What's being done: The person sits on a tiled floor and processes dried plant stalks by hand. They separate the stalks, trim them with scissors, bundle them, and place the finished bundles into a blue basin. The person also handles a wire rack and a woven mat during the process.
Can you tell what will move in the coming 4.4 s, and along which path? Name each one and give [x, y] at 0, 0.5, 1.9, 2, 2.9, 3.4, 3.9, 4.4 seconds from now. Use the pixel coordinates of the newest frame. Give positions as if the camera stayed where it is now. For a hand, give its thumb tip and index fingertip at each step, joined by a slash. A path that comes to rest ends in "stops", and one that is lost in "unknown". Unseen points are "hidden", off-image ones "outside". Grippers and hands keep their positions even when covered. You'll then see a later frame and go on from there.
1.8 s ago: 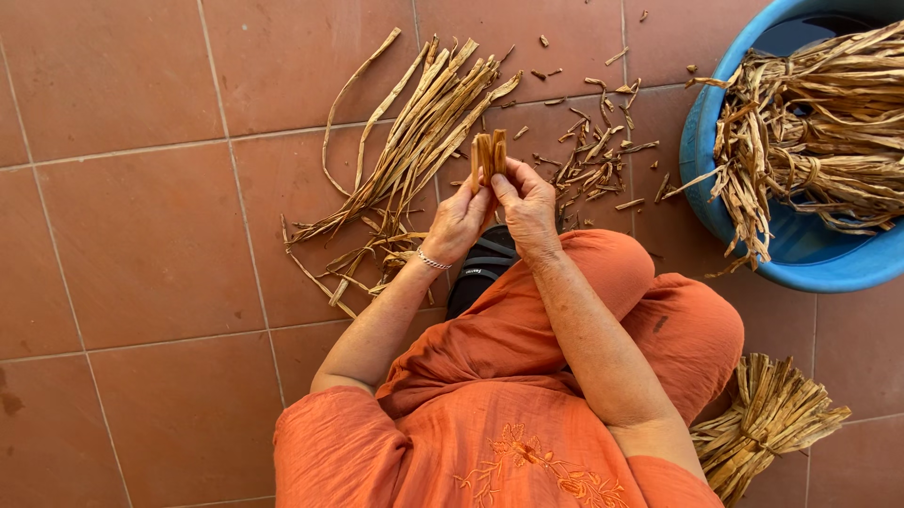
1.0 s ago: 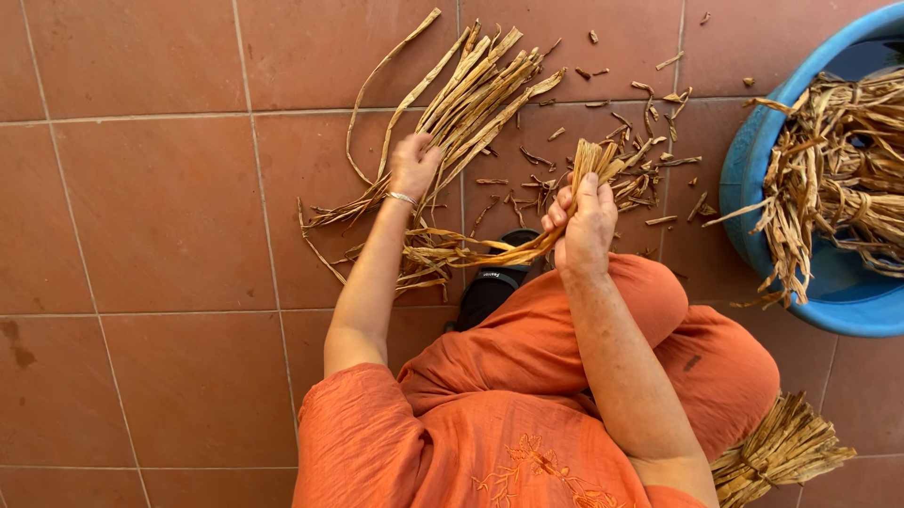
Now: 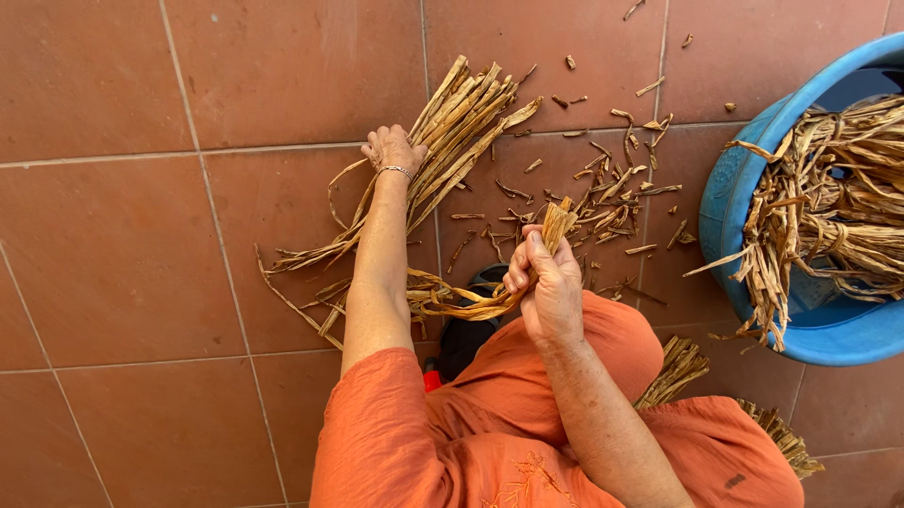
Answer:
bunch of dried plant stalks: [497, 302] [506, 297] [509, 288] [514, 296] [496, 304] [483, 321] [502, 347] [506, 277]
left hand: [430, 145]/[408, 138] [396, 111]/[390, 108] [462, 267]/[465, 264] [471, 270]/[472, 267] [483, 278]/[482, 311] [561, 330]/[565, 236] [520, 319]/[535, 211] [405, 312]/[396, 298]
right hand: [537, 235]/[528, 232] [536, 226]/[535, 220] [542, 238]/[532, 227] [537, 237]/[528, 224] [526, 255]/[505, 251] [487, 265]/[483, 241] [559, 273]/[547, 270] [656, 225]/[634, 232]

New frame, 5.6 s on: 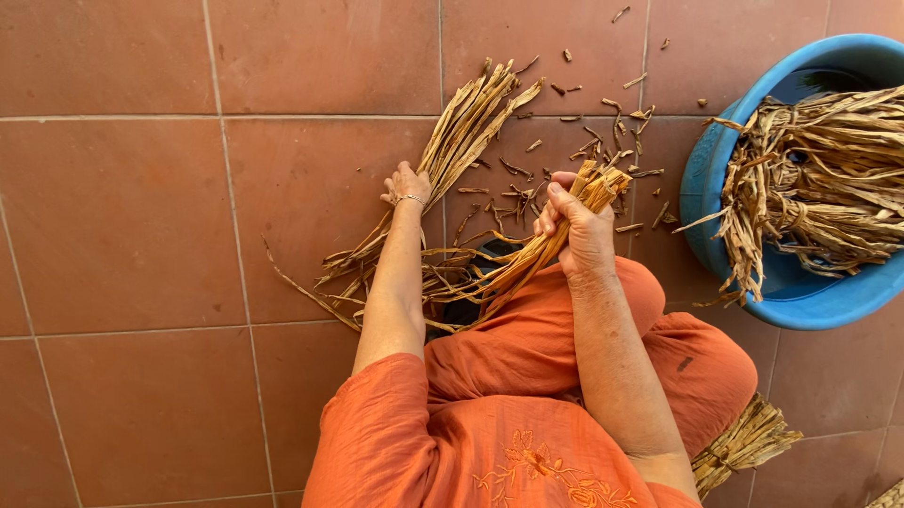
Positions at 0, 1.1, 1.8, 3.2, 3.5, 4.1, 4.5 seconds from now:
bunch of dried plant stalks: [525, 261] [522, 253] [512, 234] [666, 174] [774, 159] [844, 179] [736, 256]
left hand: [428, 169]/[414, 160] [410, 142]/[409, 140] [455, 208]/[465, 198] [385, 238]/[381, 230] [452, 167]/[450, 145] [814, 182]/[827, 149] [829, 196]/[808, 199]
right hand: [554, 186]/[556, 178] [545, 176]/[543, 175] [536, 165]/[535, 155] [842, 151]/[833, 124] outside outside [631, 231]/[612, 233]

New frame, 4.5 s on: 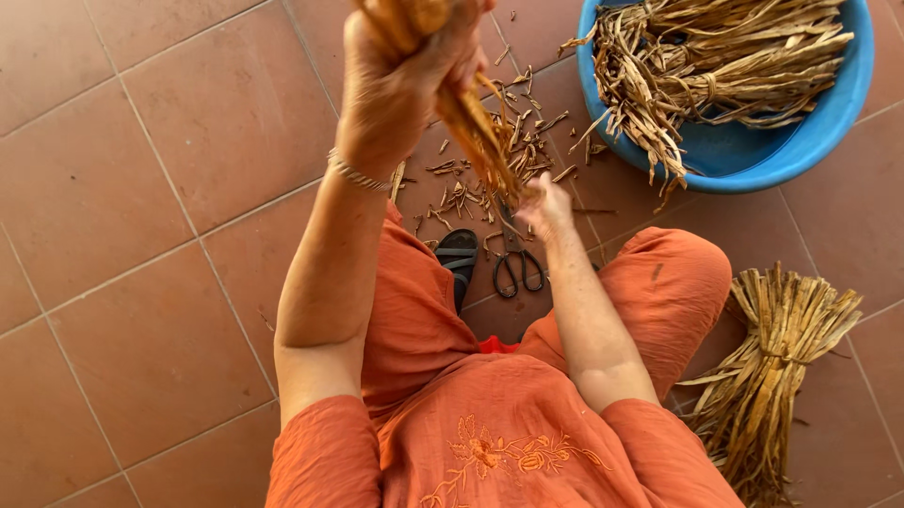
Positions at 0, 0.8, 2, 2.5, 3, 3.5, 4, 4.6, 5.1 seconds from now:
bunch of dried plant stalks: [459, 106] [271, 108] [488, 98] [391, 179] [439, 214] [438, 179] [403, 73] [409, 18] [389, 26]
black-handled scissors: [514, 251] [514, 251] [514, 251] [514, 251] [514, 251] [514, 251] [498, 247] [498, 242] [499, 184]
left hand: [463, 18]/[473, 31] [220, 6]/[242, 23] [504, 92]/[516, 93] [292, 134]/[310, 138] [383, 306]/[382, 311] [453, 188]/[448, 151] [425, 65]/[427, 80] [429, 16]/[437, 40] [405, 17]/[416, 41]
right hand: [543, 164]/[529, 175] [666, 124]/[653, 124] [477, 186]/[517, 99] [503, 176]/[507, 174] [466, 191]/[472, 197] [517, 132]/[508, 114] [493, 268]/[508, 247] [500, 267]/[509, 244] [517, 194]/[489, 199]

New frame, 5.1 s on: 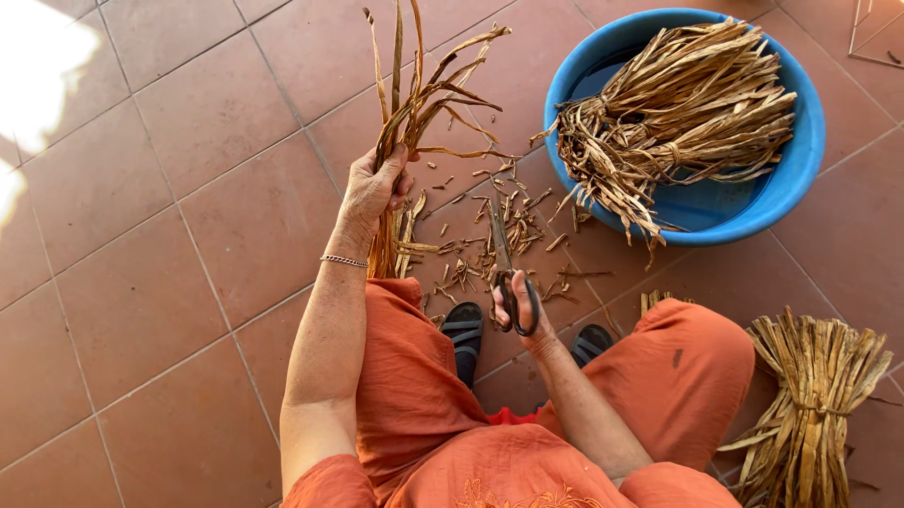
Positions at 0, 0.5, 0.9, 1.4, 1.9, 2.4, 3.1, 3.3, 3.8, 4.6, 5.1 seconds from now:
bunch of dried plant stalks: [391, 152] [405, 169] [402, 163] [421, 175] [427, 180] [434, 188] [437, 197] [439, 203] [441, 203] [444, 221] [441, 215]
black-handled scissors: [504, 262] [520, 260] [545, 264] [519, 260] [537, 257] [535, 258] [555, 253] [560, 255] [564, 259] [569, 254] [599, 254]
left hand: [402, 145]/[414, 160] [418, 165]/[429, 179] [415, 162]/[427, 175] [433, 178]/[441, 190] [440, 185]/[449, 199] [447, 193]/[456, 208] [450, 202]/[455, 218] [454, 209]/[457, 222] [457, 210]/[457, 220] [466, 235]/[471, 223] [461, 222]/[460, 208]
right hand: [519, 270]/[496, 277] [546, 259]/[494, 254] [551, 266]/[518, 250] [517, 272]/[508, 235] [524, 270]/[524, 232] [534, 266]/[514, 237] [540, 261]/[536, 230] [551, 259]/[534, 241] [536, 267]/[558, 229] [559, 259]/[548, 233] [577, 270]/[565, 233]

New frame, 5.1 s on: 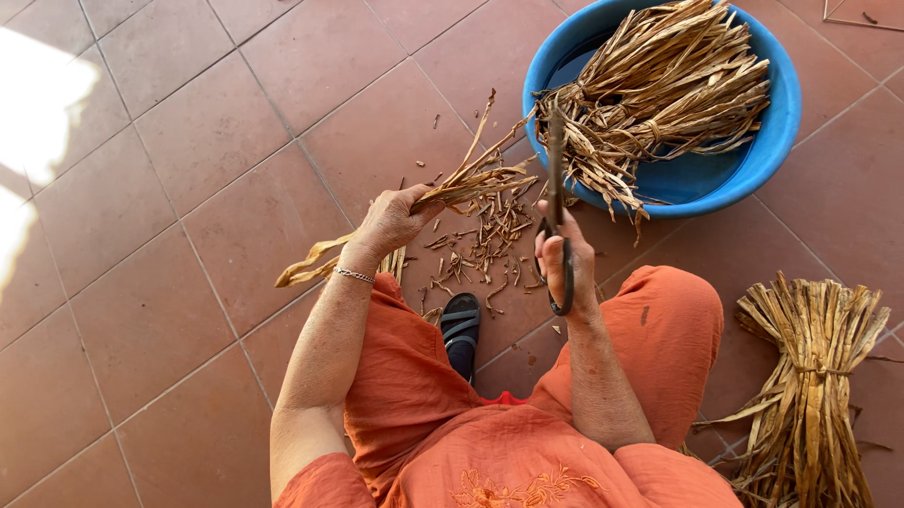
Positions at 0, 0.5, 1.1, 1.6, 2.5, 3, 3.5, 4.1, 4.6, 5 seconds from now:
bunch of dried plant stalks: [421, 202] [411, 214] [407, 176] [408, 173] [410, 180] [416, 190] stops
black-handled scissors: [557, 212] [526, 226] [532, 222] [499, 243] [516, 240] [520, 242] [520, 236] [506, 241] stops
left hand: [441, 207]/[440, 194] [448, 208]/[440, 202] [421, 178]/[429, 192] [416, 172]/[426, 196] [425, 186]/[430, 206] [433, 198]/[429, 218] [431, 193]/[428, 212] [435, 197]/[430, 214] [436, 188]/[438, 208] [427, 175]/[421, 213]
right hand: [550, 239]/[540, 207] [520, 238]/[519, 220] [533, 237]/[526, 212] [510, 263]/[490, 235] [499, 258]/[520, 225] [508, 252]/[519, 225] [514, 248]/[506, 237] [511, 256]/[499, 234] [507, 255]/[497, 239] [500, 263]/[504, 231]

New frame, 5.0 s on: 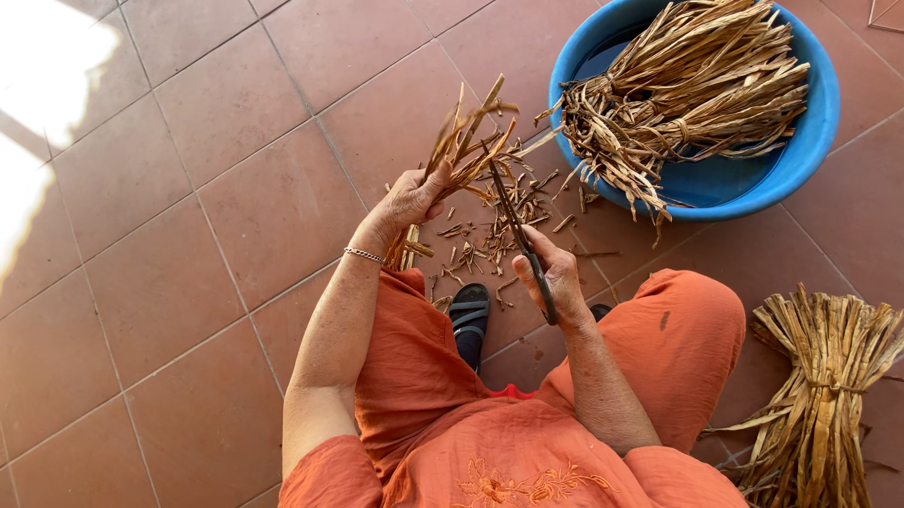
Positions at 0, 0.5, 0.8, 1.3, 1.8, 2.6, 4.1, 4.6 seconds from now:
bunch of dried plant stalks: [431, 181] [434, 182] [439, 187] [446, 192] [426, 171] [428, 179] [473, 179] [721, 273]
black-handled scissors: [521, 237] [557, 239] [518, 236] [513, 238] [574, 219] [520, 236] hidden [595, 348]
left hand: [447, 162]/[438, 201] [451, 165]/[440, 200] [466, 180]/[459, 187] [477, 195]/[466, 200] [445, 168]/[455, 177] [451, 182]/[456, 193] [497, 180]/[494, 180] [624, 273]/[621, 171]
right hand: [515, 257]/[521, 225] [549, 265]/[548, 219] [501, 260]/[522, 219] [498, 261]/[514, 223] [572, 247]/[558, 209] [539, 250]/[506, 235] [466, 250]/[499, 196] [704, 245]/[705, 237]

